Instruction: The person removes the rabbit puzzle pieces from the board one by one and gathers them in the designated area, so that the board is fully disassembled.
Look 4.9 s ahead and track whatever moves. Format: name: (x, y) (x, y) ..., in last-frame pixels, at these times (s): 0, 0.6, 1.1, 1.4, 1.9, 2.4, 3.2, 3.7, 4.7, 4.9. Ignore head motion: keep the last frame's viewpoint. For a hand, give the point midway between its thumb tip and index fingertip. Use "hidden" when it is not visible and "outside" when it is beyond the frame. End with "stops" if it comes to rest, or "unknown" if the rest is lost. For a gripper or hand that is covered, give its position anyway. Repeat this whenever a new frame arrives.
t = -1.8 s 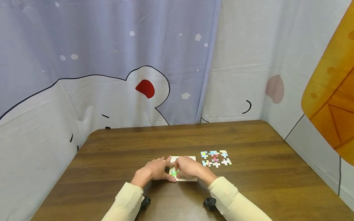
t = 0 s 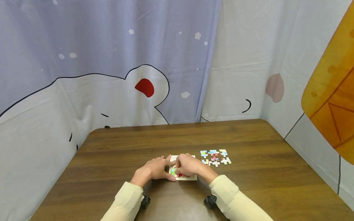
green corner puzzle piece: (174, 171) (199, 159) (208, 172) (208, 172) (208, 173) (208, 173) (208, 171) hidden hidden hidden
right hand: (175, 171) (196, 157) (206, 168) (207, 169) (205, 170) (206, 170) (203, 168) (180, 170) stops

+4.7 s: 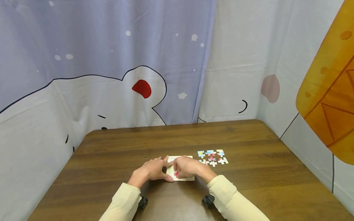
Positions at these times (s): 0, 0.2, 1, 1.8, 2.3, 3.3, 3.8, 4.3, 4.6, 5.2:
red edge puzzle piece: (178, 174) (179, 174) (183, 171) (217, 170) (215, 172) stops
right hand: (176, 173) (176, 173) (184, 173) (216, 165) (213, 169) (199, 164) (186, 174) stops

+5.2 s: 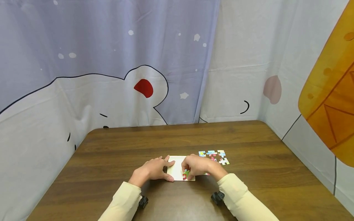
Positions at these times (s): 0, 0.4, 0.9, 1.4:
green and red corner puzzle piece: (186, 174) (191, 166) (225, 164) (227, 169)
right hand: (185, 176) (189, 167) (218, 163) (222, 167)

